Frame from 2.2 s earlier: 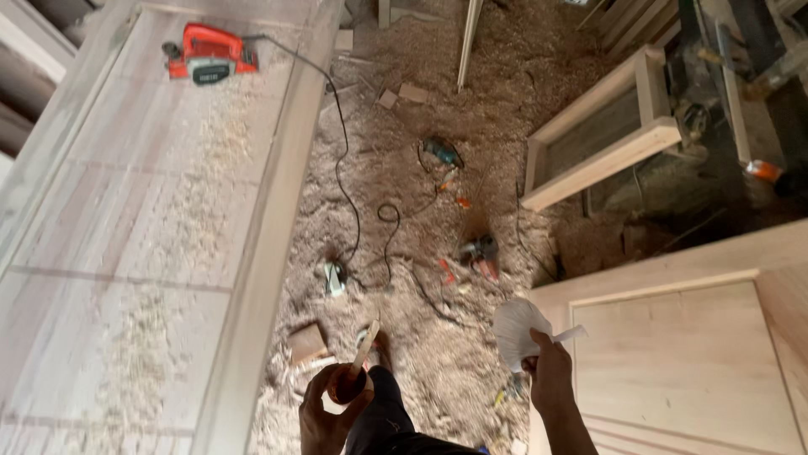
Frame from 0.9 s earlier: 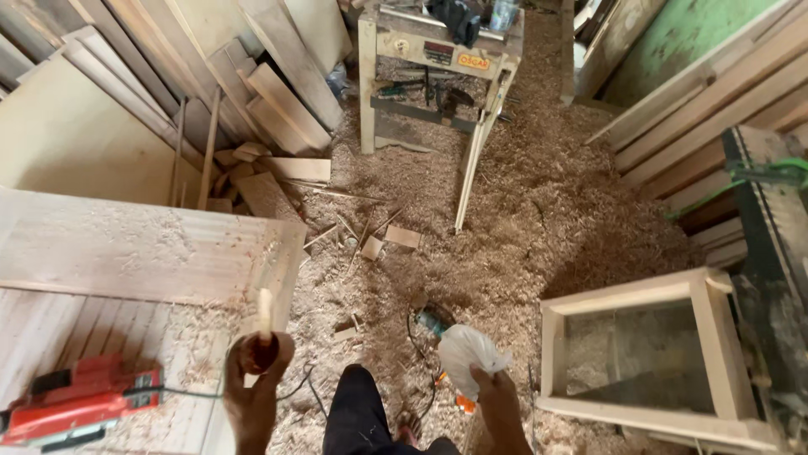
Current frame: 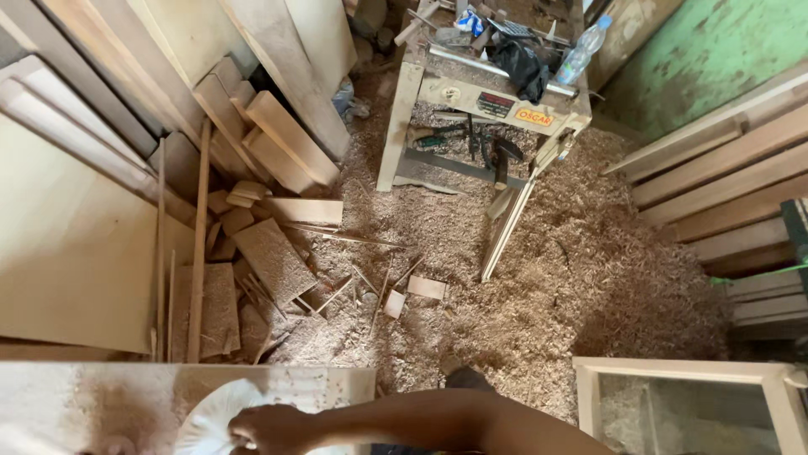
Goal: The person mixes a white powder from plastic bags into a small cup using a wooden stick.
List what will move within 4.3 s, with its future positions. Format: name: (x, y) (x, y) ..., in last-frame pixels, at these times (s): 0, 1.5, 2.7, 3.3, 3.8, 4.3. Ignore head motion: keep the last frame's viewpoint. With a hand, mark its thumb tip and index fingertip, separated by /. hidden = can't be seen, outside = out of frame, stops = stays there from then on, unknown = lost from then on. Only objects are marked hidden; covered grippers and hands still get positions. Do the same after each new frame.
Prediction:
full round bag of white powder: (221, 420) hidden hidden hidden (105, 436) (105, 436)
nearly empty translucent plastic bag: hidden (452, 55) (499, 10) (347, 73) (281, 255) (296, 372)
left hand: (217, 370)/(193, 372) (343, 183)/(339, 180) outside/(485, 5) (310, 47)/(309, 44) (212, 249)/(216, 265) (284, 405)/(279, 399)
right hand: outside/(240, 446) (517, 77)/(522, 67) (512, 85)/(529, 77) (360, 62)/(357, 53) (301, 227)/(300, 232) (316, 352)/(299, 351)

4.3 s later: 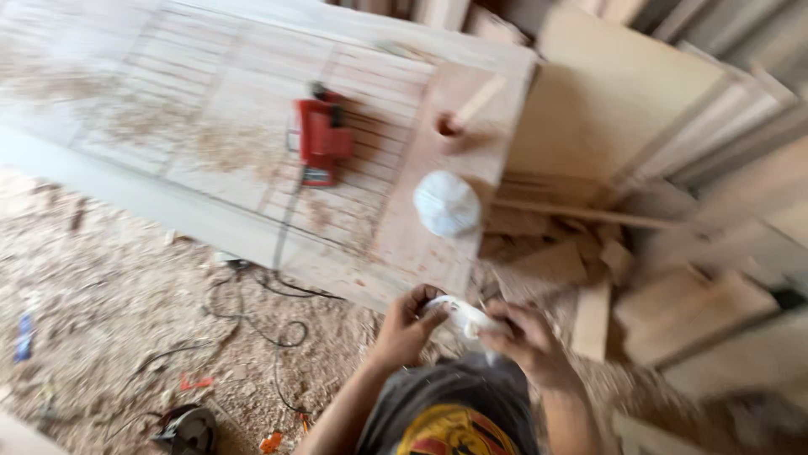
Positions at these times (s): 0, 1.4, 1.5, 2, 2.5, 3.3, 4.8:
nearly empty translucent plastic bag: (463, 316) (461, 269) (457, 261) (415, 237) (436, 240) (418, 231) (425, 119)
left hand: (449, 307)/(448, 302) (417, 271)/(412, 258) (414, 263)/(409, 244) (402, 268)/(409, 236) (402, 266)/(409, 234) (370, 229)/(385, 205) (379, 146)/(365, 130)
right hand: (489, 339)/(486, 322) (490, 246)/(480, 233) (501, 241)/(492, 226) (425, 257)/(416, 249) (446, 236)/(476, 187) (431, 214)/(419, 182) (472, 83)/(464, 70)

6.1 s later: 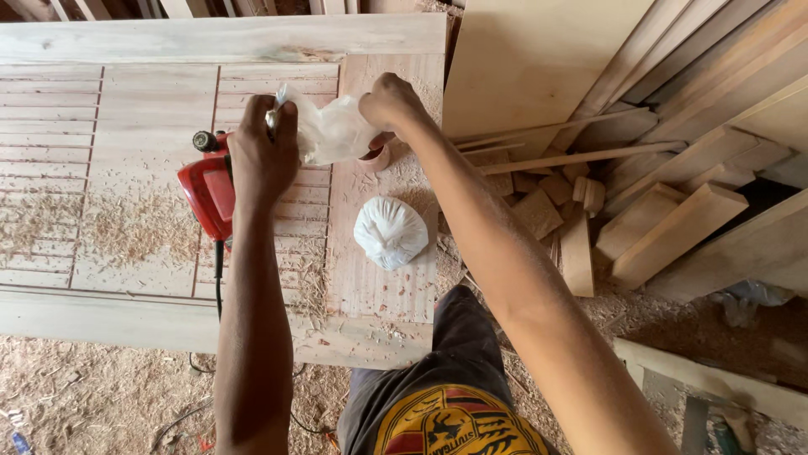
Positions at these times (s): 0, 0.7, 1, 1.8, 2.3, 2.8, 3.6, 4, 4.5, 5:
nearly empty translucent plastic bag: (328, 129) (335, 118) (343, 118) (346, 116) (342, 110) (339, 101) (334, 101) (332, 95) (338, 99) (340, 102)
left hand: (289, 104)/(283, 108) (299, 76)/(297, 87) (313, 78)/(311, 78) (325, 61)/(316, 66) (316, 69)/(306, 69) (309, 54)/(302, 51) (317, 91)/(289, 55) (304, 92)/(282, 54) (301, 90)/(286, 56) (310, 77)/(303, 74)

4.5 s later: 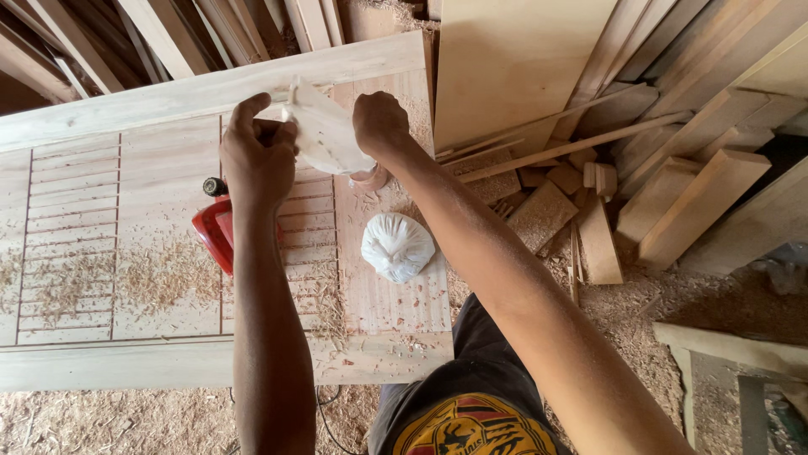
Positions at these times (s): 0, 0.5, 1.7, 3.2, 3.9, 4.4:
nearly empty translucent plastic bag: (326, 131) (328, 134) (326, 129) (322, 135) (313, 148) (282, 181)
left hand: (287, 130)/(270, 101) (292, 117)/(287, 115) (285, 117)/(273, 90) (284, 127)/(272, 108) (275, 151)/(270, 127) (307, 196)/(297, 184)
right hand: (367, 124)/(373, 125) (370, 120)/(371, 119) (368, 116)/(365, 120) (363, 113)/(359, 123) (370, 128)/(363, 128) (331, 162)/(329, 161)

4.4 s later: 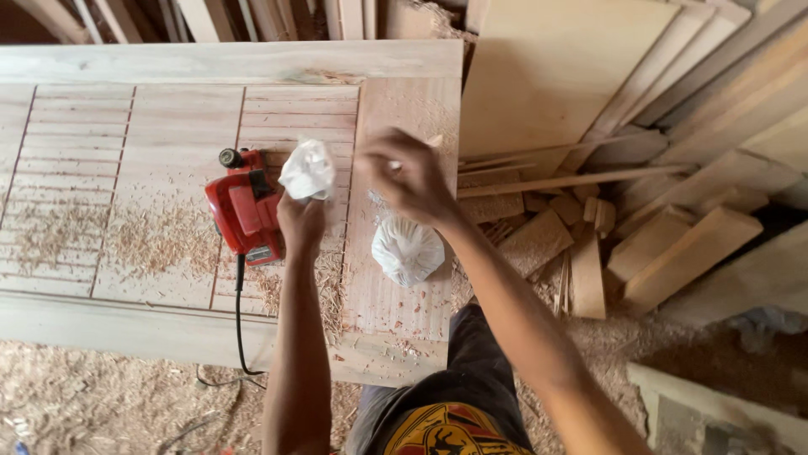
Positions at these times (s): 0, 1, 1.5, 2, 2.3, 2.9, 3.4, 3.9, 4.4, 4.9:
small reddish-brown cup: (382, 186) (362, 197) (339, 298) (345, 301) (350, 299) (357, 301) (360, 299) (365, 299) (373, 299) (377, 300)
wooden mixing stick: (433, 142) (399, 178) (363, 295) (376, 291) (373, 298) (384, 304) (388, 297) (396, 298) (401, 301) (407, 294)
left hand: (324, 189)/(315, 175) (383, 214)/(361, 171) (361, 317)/(343, 271) (363, 324)/(345, 275) (368, 322)/(352, 273) (370, 324)/(361, 275) (375, 324)/(363, 274) (385, 322)/(368, 274) (395, 322)/(375, 274) (397, 321)/(376, 273)
right hand: (368, 163)/(363, 162) (390, 186)/(392, 177) (352, 298)/(357, 297) (368, 301)/(369, 295) (368, 308)/(368, 297) (378, 307)/(375, 300) (378, 306)/(380, 296) (387, 298)/(388, 295) (392, 301)/(394, 299) (395, 296)/(396, 293)

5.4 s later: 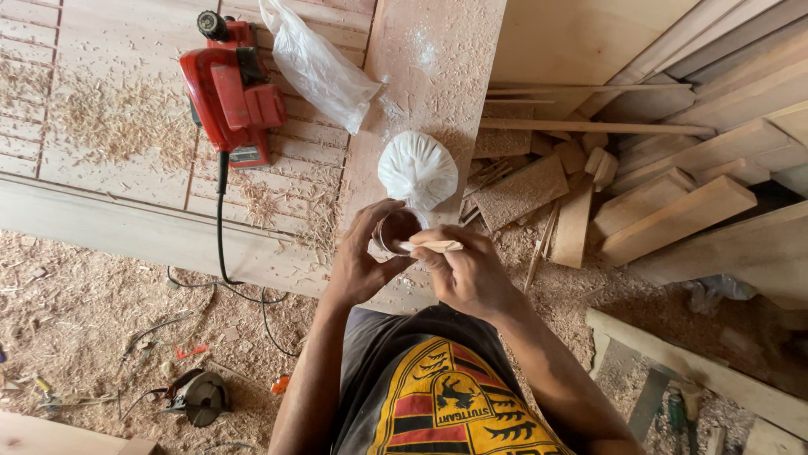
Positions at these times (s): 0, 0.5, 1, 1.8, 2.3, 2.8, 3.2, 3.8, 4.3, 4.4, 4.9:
small reddish-brown cup: (398, 233) (401, 234) (403, 232) (406, 235) (409, 237) (420, 234) (491, 245) (579, 354) (440, 315) (443, 308) (367, 308)
wooden mixing stick: (432, 245) (431, 238) (438, 249) (449, 244) (451, 246) (469, 230) (523, 234) (606, 342) (455, 272) (454, 269) (374, 273)
blue and white packet: hidden hidden hidden hidden hidden hidden outside outside outside outside (539, 375)
left hand: (414, 258)/(398, 203) (417, 261)/(404, 203) (417, 259)/(402, 201) (418, 262)/(408, 205) (423, 265)/(412, 208) (435, 265)/(427, 208) (497, 269)/(498, 222) (594, 371)/(597, 328) (468, 325)/(442, 289) (467, 319)/(441, 281) (393, 321)/(351, 287)
right hand: (420, 249)/(417, 242) (418, 243)/(415, 232) (425, 250)/(423, 242) (442, 243)/(437, 236) (444, 248)/(442, 243) (456, 254)/(480, 214) (624, 356)/(625, 344) outside outside outside (514, 407)/(506, 361)

